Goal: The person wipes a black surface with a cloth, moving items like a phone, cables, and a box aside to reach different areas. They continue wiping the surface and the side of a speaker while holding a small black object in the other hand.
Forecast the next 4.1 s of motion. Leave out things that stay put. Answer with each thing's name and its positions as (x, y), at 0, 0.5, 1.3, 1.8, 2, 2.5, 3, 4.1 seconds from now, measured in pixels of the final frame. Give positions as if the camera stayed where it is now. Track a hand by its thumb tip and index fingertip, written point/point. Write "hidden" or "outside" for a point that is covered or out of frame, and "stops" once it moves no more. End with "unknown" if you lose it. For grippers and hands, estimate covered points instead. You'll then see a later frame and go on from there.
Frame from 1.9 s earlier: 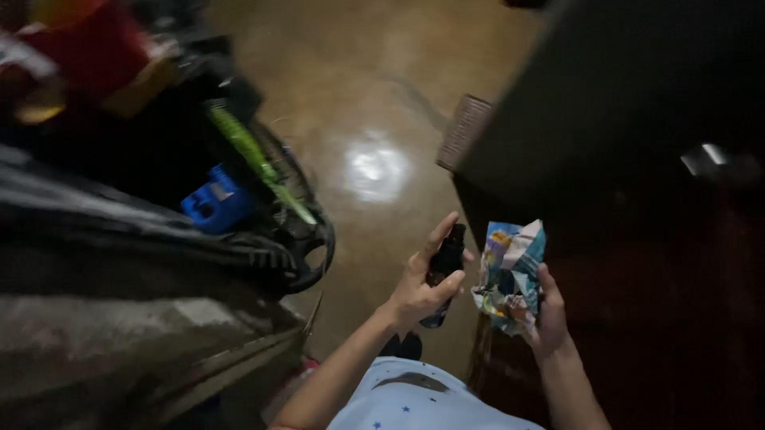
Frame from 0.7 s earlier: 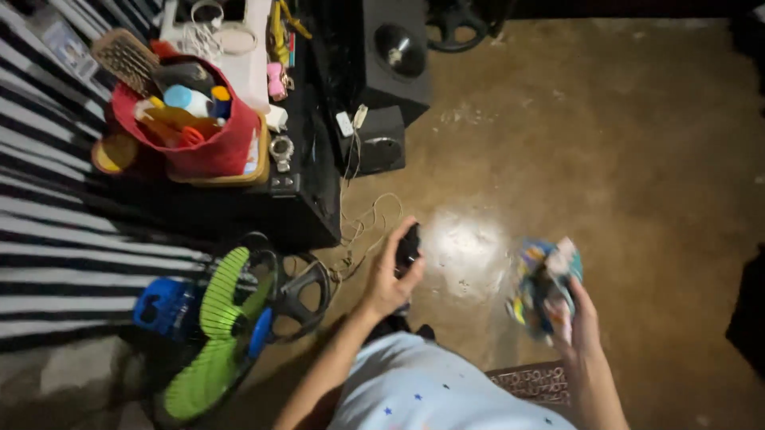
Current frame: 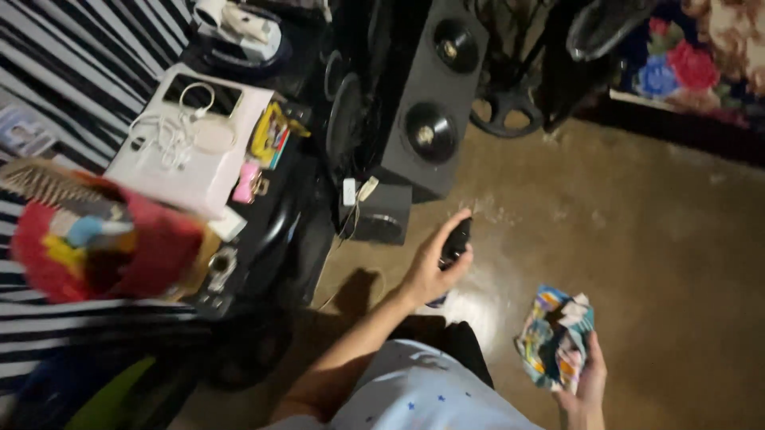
small black spray bottle: (453, 251) (452, 158) outside (423, 23) (405, 27) (341, 35) (327, 52) (382, 127)
teal patterned cloth: (556, 338) (562, 166) (524, 20) (444, 38) (423, 35) (364, 6) (324, 19) (314, 43)
left hand: (466, 253)/(461, 211) (467, 156)/(427, 127) outside (426, 22)/(403, 14) (407, 26)/(384, 18) (348, 33)/(320, 28) (333, 49)/(307, 46) (386, 120)/(363, 129)
right hand: (589, 330)/(562, 317) (586, 147)/(568, 155) outside/(524, 14) (456, 17)/(456, 24) (422, 19)/(425, 40) (366, 5)/(346, 2) (335, 26)/(313, 10) (323, 50)/(310, 36)

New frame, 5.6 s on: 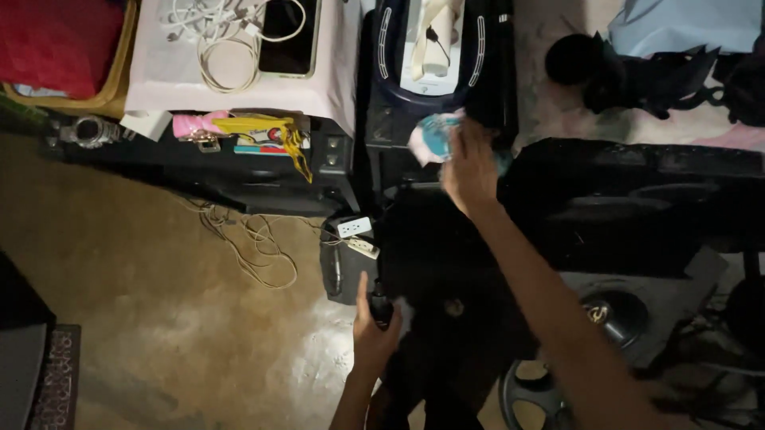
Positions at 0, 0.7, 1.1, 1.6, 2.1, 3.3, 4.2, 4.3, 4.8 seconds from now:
small black spray bottle: (380, 306) (393, 336) (394, 349) (371, 304) (314, 253) (316, 206) (298, 166) (288, 150) (317, 102)
teal patterned cloth: (442, 140) (432, 150) (417, 159) (398, 142) (421, 145) (344, 154) (334, 117) (328, 103) (365, 58)
white handheld fan with strap: (434, 36) (434, 36) (434, 36) (434, 36) (434, 36) (434, 36) outside outside outside
left hand: (396, 306)/(364, 271) (413, 336)/(394, 317) (415, 349)/(398, 331) (388, 306)/(373, 290) (331, 257)/(317, 235) (325, 231)/(332, 170) (301, 188)/(317, 144) (291, 171)/(316, 133) (321, 121)/(351, 86)
right hand: (444, 168)/(451, 129) (436, 169)/(437, 134) (428, 175)/(423, 145) (403, 158)/(392, 128) (430, 157)/(412, 132) (369, 198)/(367, 153) (393, 62)/(455, 18) (403, 55)/(457, 19) (481, 26)/outside

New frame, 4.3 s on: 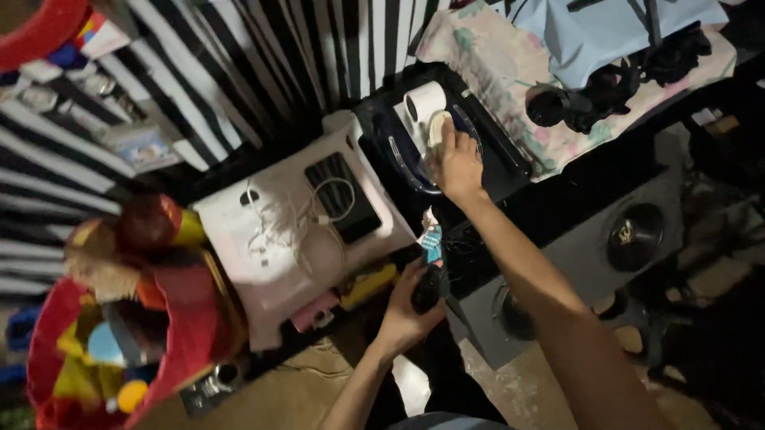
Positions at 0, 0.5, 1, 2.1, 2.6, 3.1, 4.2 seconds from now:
small black spray bottle: (427, 289) (435, 247) (444, 247) (408, 267) (430, 268) (434, 291) (427, 282)
teal patterned cloth: (430, 239) (445, 197) (451, 194) (417, 209) (440, 211) (434, 234) (423, 237)
white handheld fan with strap: (430, 116) (459, 66) (510, 25) (515, 39) stops
white product box: (418, 135) (418, 135) (418, 135) (431, 125) (475, 104) (358, 144) (214, 244)
left hand: (443, 303)/(434, 264) (449, 259)/(448, 221) (461, 257)/(459, 223) (423, 283)/(418, 242) (445, 282)/(443, 238) (450, 316)/(441, 265) (446, 300)/(430, 264)
right hand: (424, 161)/(452, 118) (474, 115)/(489, 71) (519, 70)/(539, 28) (425, 160)/(462, 110) (474, 149)/(506, 86) (386, 197)/(390, 114) (226, 294)/(246, 212)

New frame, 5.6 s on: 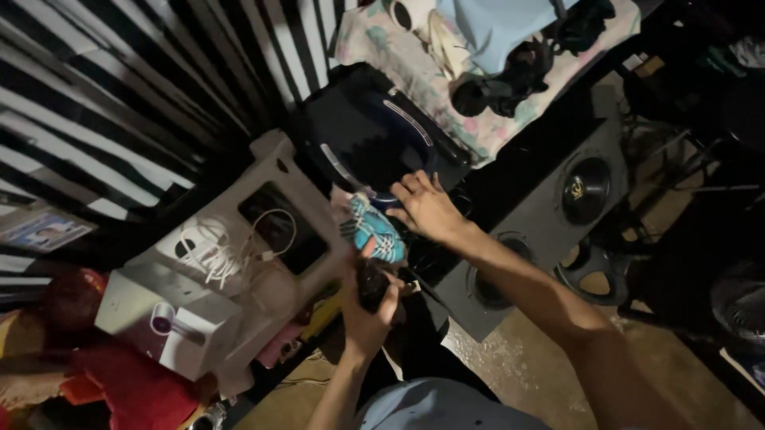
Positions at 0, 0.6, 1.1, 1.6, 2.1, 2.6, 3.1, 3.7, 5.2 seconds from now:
small black spray bottle: (372, 284) (450, 280) (496, 275) (414, 358) outside (259, 400) (278, 370) (351, 328) (429, 279)
teal patterned cloth: (372, 228) (457, 219) (494, 220) (383, 305) (253, 367) (229, 333) (256, 293) (341, 259) (422, 213)
navy U-shaped neck fan: (377, 153) (555, 103) (617, 135) (407, 162) (255, 236) (240, 229) (240, 235) stops
black folded selfie stick: (430, 123) (430, 123) (430, 123) (430, 123) (430, 123) (430, 123) (430, 123) (415, 125) outside
left hand: (393, 288)/(369, 243) (473, 288)/(457, 232) (519, 280)/(503, 236) (438, 350)/(403, 319) (323, 416)/(305, 405) (288, 387)/(242, 351) (306, 365)/(257, 317) (380, 327)/(347, 287) (452, 283)/(449, 261)
right hand: (392, 216)/(397, 189) (532, 186)/(548, 160) (591, 203)/(614, 185) (456, 225)/(449, 199) (292, 288)/(287, 262) (280, 288)/(268, 260) (396, 174)/(402, 137) (426, 167)/(438, 142) (522, 40)/outside

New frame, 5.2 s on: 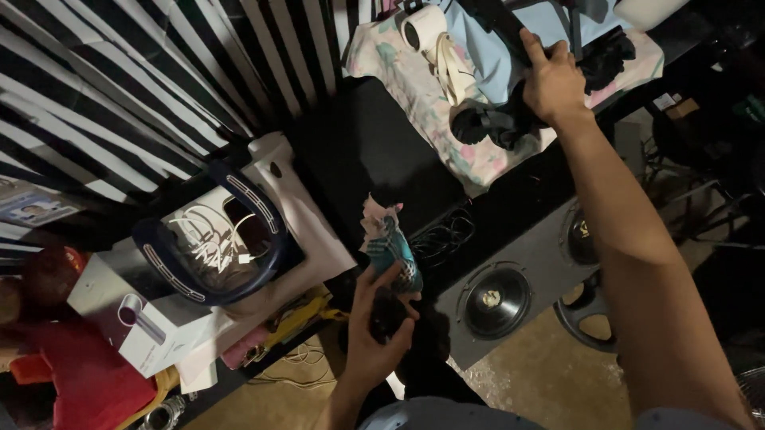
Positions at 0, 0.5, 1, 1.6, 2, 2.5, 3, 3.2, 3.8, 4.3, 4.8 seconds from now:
small black spray bottle: (386, 314) (398, 307) (497, 203) (514, 162) (520, 158) (526, 160) (520, 178) (487, 209) (362, 219) (348, 166) (311, 146)
teal patterned cloth: (390, 245) (402, 240) (507, 138) (519, 105) (523, 94) (533, 101) (529, 128) (499, 168) (462, 235) (458, 267) (464, 279)
black folded selfie stick: (500, 26) (530, 36) stops
black tripod stand with white top: (592, 12) (592, 12) outside outside outside outside outside outside hidden hidden hidden
left hand: (410, 322)/(408, 299) (423, 317)/(412, 270) (511, 218)/(514, 157) (532, 175)/(529, 120) (536, 173)/(536, 118) (546, 171)/(541, 120) (539, 192)/(528, 144) (514, 226)/(499, 185) (383, 209)/(348, 174) (356, 169)/(347, 141) (317, 147)/(304, 123)
right hand: (529, 77)/(524, 30) (543, 60)/(572, 13) outside outside outside outside (623, 18)/outside (531, 194)/(539, 127) (468, 229)/(453, 199) (466, 266)/(463, 233) (475, 279)/(472, 247)

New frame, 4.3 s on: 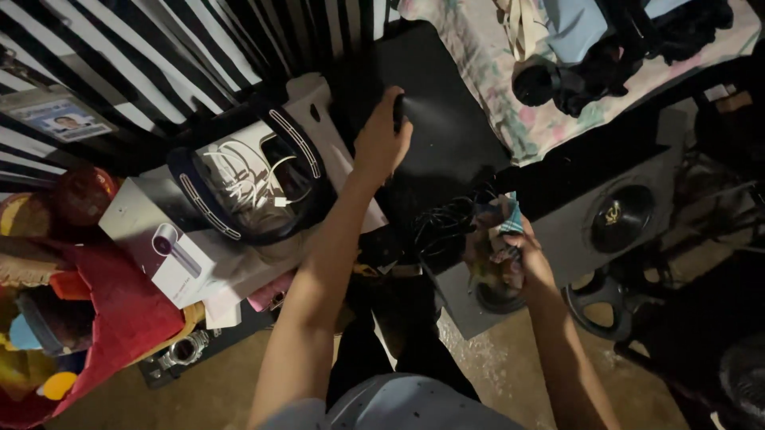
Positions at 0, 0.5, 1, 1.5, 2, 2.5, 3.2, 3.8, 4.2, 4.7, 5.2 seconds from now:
small black spray bottle: (397, 116) (358, 90) (379, 93) (387, 222) (372, 186) (337, 199) (332, 228) (343, 225) (342, 242) (354, 242) (344, 258)
teal patterned cloth: (497, 236) (499, 250) (490, 186) (408, 84) (440, 54) (431, 59) (362, 106) (461, 135) (411, 45) (472, 149) (405, 68)
left hand: (406, 120)/(399, 88) (364, 92)/(353, 63) (390, 97)/(373, 59) (402, 223)/(393, 193) (382, 190)/(375, 159) (353, 202)/(341, 170) (346, 226)/(340, 198) (356, 231)/(351, 202) (357, 247)/(347, 218) (370, 245)/(366, 213) (360, 265)/(356, 232)
right hand: (507, 237)/(505, 203) (512, 251)/(512, 218) (480, 191)/(497, 154) (390, 115)/(402, 92) (407, 60)/(433, 37) (411, 74)/(426, 46) (355, 136)/(344, 112) (432, 152)/(444, 127) (393, 63)/(400, 30) (457, 165)/(479, 140) (387, 78)/(398, 52)

